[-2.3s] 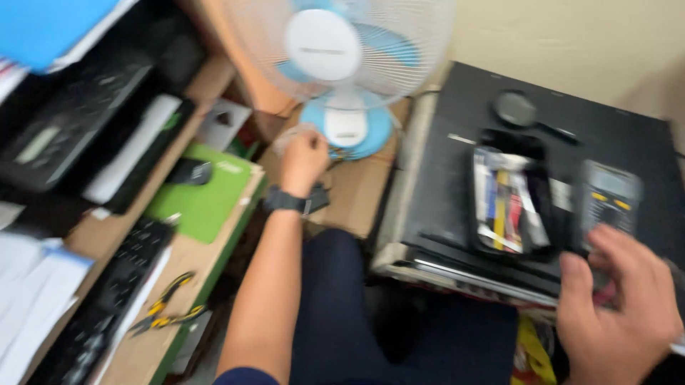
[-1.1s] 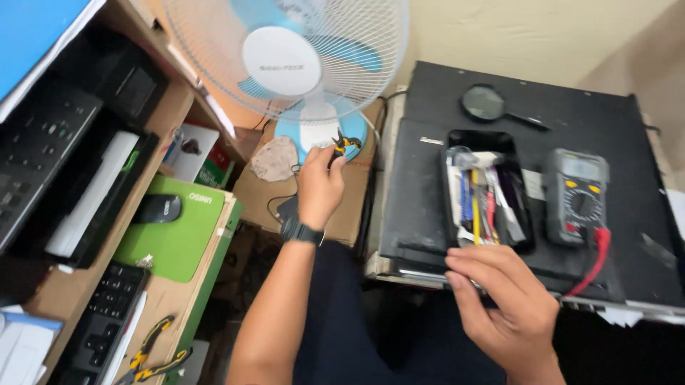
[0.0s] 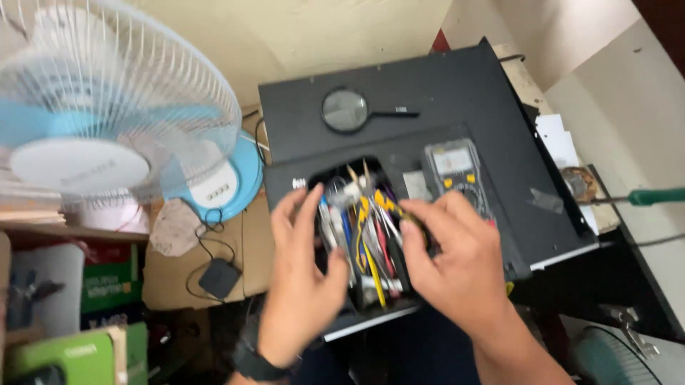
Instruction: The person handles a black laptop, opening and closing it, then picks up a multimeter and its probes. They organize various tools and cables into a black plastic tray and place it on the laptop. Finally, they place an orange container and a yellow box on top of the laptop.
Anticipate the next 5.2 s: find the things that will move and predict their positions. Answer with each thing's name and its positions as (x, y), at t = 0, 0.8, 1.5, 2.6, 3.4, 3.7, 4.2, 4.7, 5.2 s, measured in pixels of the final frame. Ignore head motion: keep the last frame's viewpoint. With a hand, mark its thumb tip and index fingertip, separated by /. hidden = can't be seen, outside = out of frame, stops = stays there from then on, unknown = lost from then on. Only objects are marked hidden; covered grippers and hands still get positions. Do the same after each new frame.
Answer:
yellow-black pliers: (377, 205) (457, 223) (373, 215) (415, 193) (318, 220) (286, 268) (267, 286) (346, 265) (432, 195)
black plastic tool tray: (362, 235) (350, 245) (363, 235) (363, 224) (363, 224) (363, 224) (363, 224) (363, 224) (364, 215)
thin white stick tool: hidden hidden hidden (515, 150) (492, 123) (383, 215) (368, 220) hidden hidden
left hand: (332, 248)/(315, 190) (320, 223)/(294, 201) (312, 228)/(298, 218) (431, 199)/(420, 211) (357, 212)/(339, 234) (320, 254)/(309, 272) (311, 270)/(300, 289) (361, 262)/(358, 263) (405, 268)/(383, 250)
right hand: (412, 223)/(403, 207) (489, 247)/(482, 229) (401, 227)/(397, 213) (528, 159)/(515, 155) (491, 159)/(491, 146) (393, 247)/(393, 234) (385, 222)/(380, 226) (376, 276)/(360, 252) (451, 212)/(445, 194)

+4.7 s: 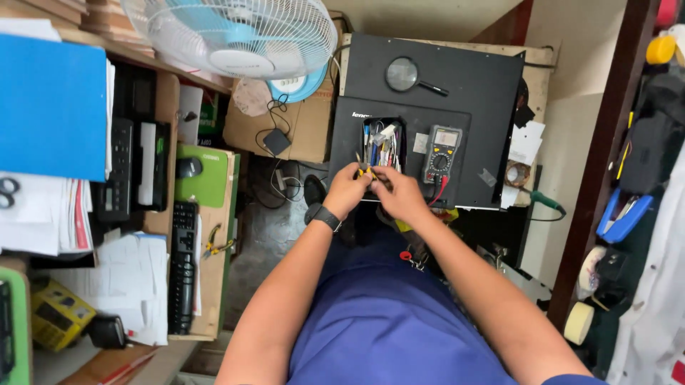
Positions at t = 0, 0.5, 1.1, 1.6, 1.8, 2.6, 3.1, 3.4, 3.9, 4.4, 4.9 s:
yellow-black pliers: (365, 172) (419, 154) (419, 163) (420, 162) (418, 161) (385, 140) (387, 138) (388, 136) (387, 145) stops
left hand: (371, 172)/(369, 171) (391, 183)/(385, 170) (384, 143)/(377, 137) (397, 146)/(389, 151) (396, 149)/(387, 154) (365, 207)/(364, 200) (362, 207)/(362, 196) (339, 209)/(341, 201) (304, 216)/(305, 210) (234, 245)/(250, 251) (241, 232)/(251, 233)
right hand: (376, 182)/(374, 168) (426, 166)/(429, 155) (426, 176)/(430, 165) (427, 176)/(431, 166) (425, 174)/(430, 164) (393, 152)/(395, 138) (400, 144)/(400, 133) (399, 150)/(400, 141) (387, 158)/(385, 143) (308, 212)/(301, 209) (293, 224)/(287, 222)

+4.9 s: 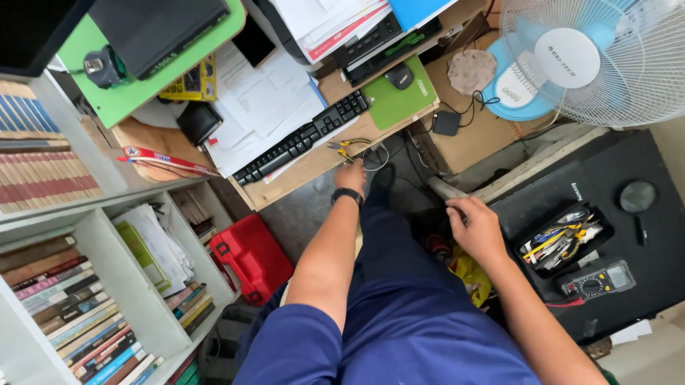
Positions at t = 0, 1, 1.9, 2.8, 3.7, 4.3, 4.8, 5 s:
yellow-black pliers: (345, 148) (556, 250) (571, 252) stops
black plastic tool tray: (562, 238) (562, 238) (562, 238) (562, 238) (562, 238) (550, 226) (550, 221) (563, 238)
left hand: (364, 158)/(367, 166) (520, 251)/(511, 239) (494, 238)/(488, 234) (462, 234)/(455, 215) (512, 240)/(508, 221) (514, 218)/(518, 207) (514, 213)/(511, 203) (530, 230)/(534, 215)
right hand: (451, 209)/(447, 202) (532, 259)/(540, 256) (537, 283)/(540, 280) (478, 231)/(485, 211) (552, 273)/(584, 267) (522, 265)/(534, 256) (550, 264)/(561, 250) (546, 269)/(563, 262)

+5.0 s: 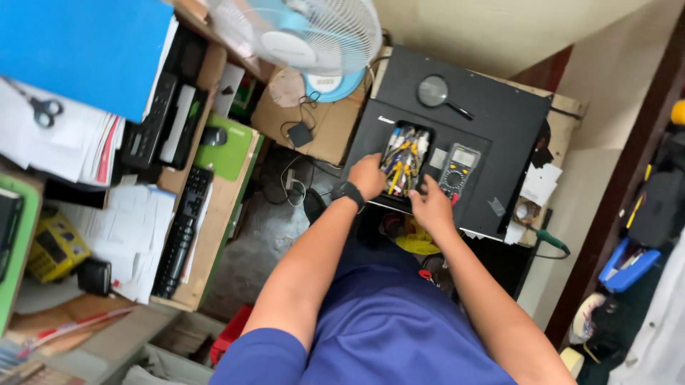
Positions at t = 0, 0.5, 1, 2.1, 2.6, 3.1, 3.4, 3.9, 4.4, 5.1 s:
orange labelled lid: hidden hidden hidden hidden hidden hidden (88, 219) (96, 270) (184, 265) (409, 186)
white paper sheet: (123, 225) (123, 225) (123, 225) (101, 219) (97, 198) (94, 190) (99, 204) (106, 213) (106, 213) hidden
left hand: (380, 172)/(380, 158) (336, 211)/(334, 204) (291, 240)/(290, 235) (79, 246)/(75, 237) (80, 225)/(79, 212) (79, 217)/(88, 217) (79, 230)/(82, 228) (110, 279)/(105, 273) (201, 301)/(200, 297) (358, 200)/(363, 198)
right hand: (410, 192)/(424, 176) (370, 194)/(366, 182) (307, 220)/(298, 215) (214, 176)/(205, 172) (231, 205)/(224, 199) (214, 230)/(211, 225) (219, 228)/(215, 223) (222, 234)/(217, 229) (225, 240)/(207, 237) (382, 206)/(412, 178)

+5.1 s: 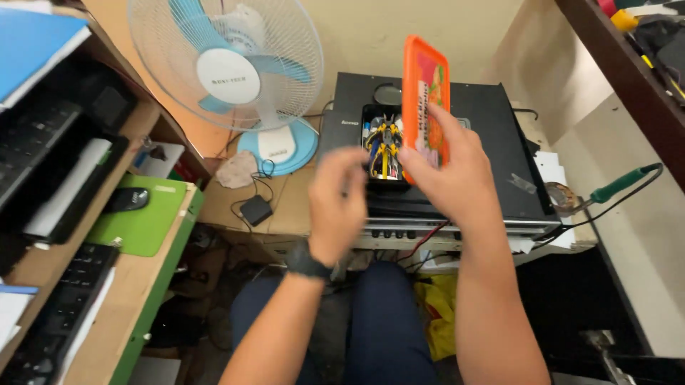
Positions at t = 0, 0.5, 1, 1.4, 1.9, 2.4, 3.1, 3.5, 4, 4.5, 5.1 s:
black plastic tool tray: (385, 147) (386, 179) (383, 186) hidden hidden hidden (386, 187) (386, 185) stops
orange labelled lid: (426, 107) (389, 135) (388, 139) (389, 141) (386, 142) (386, 147) (387, 142) (387, 142) (391, 137) stops
grey digital multimeter: (462, 128) (462, 128) (462, 128) (462, 128) (462, 128) (462, 128) (462, 128) (462, 128) (453, 146) (470, 169) (442, 193)
red and black probe leads: (428, 237) (428, 237) (428, 237) (428, 237) (428, 237) (428, 237) (428, 237) (428, 237) (428, 237) (474, 218) (426, 252)
left hand: (359, 167)/(366, 154) (364, 128)/(363, 130) (365, 133)/(364, 132) (366, 116)/(354, 116) (370, 99)/(367, 103) (407, 115)/(387, 115) (371, 165)/(361, 185) (367, 163)/(361, 180) (367, 158)/(352, 170) (440, 144)/(462, 145) (407, 161)/(435, 177)
right hand: (399, 155)/(423, 108) (365, 155)/(388, 135) (382, 155)/(393, 137) (416, 152)/(424, 143) (414, 156)/(416, 158) (409, 160)/(413, 161) (413, 156)/(414, 156) (413, 152)/(412, 156) (435, 161)/(469, 135) (437, 197)/(493, 168) (437, 205)/(433, 202)

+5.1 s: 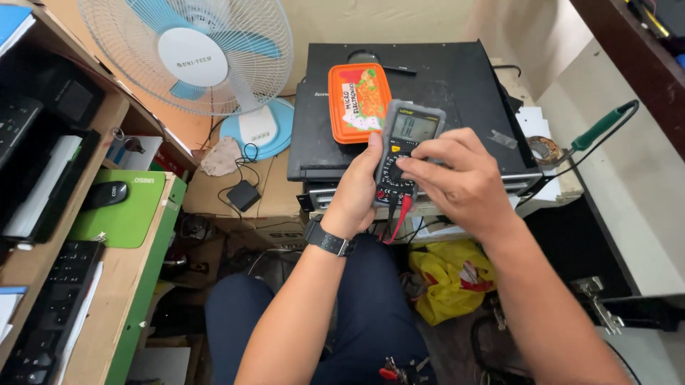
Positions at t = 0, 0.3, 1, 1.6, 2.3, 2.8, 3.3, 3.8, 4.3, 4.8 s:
grey digital multimeter: (407, 152) (401, 151) (414, 139) (426, 135) (449, 124) (462, 104) (425, 114) (421, 120) stops
red and black probe leads: (399, 214) (404, 213) (436, 188) (433, 181) (452, 192) (513, 198) (488, 191) (491, 196) (337, 296) (246, 284)
left hand: (373, 124)/(405, 138) (369, 128)/(400, 132) (384, 142)/(402, 117) (397, 142)/(411, 131) (461, 126)/(444, 135) (482, 113)/(453, 122) (436, 106)/(417, 122) (429, 167)/(439, 205) (366, 247)/(384, 250) (215, 273)/(222, 265)
right hand: (404, 164)/(399, 162) (403, 165)/(409, 164) (425, 160)/(425, 168) (446, 183)/(443, 175) (451, 177)/(455, 178) (508, 183)/(512, 182) (518, 150)/(509, 153) (536, 166)/(515, 166) (361, 309)/(348, 255) (267, 308)/(244, 299)

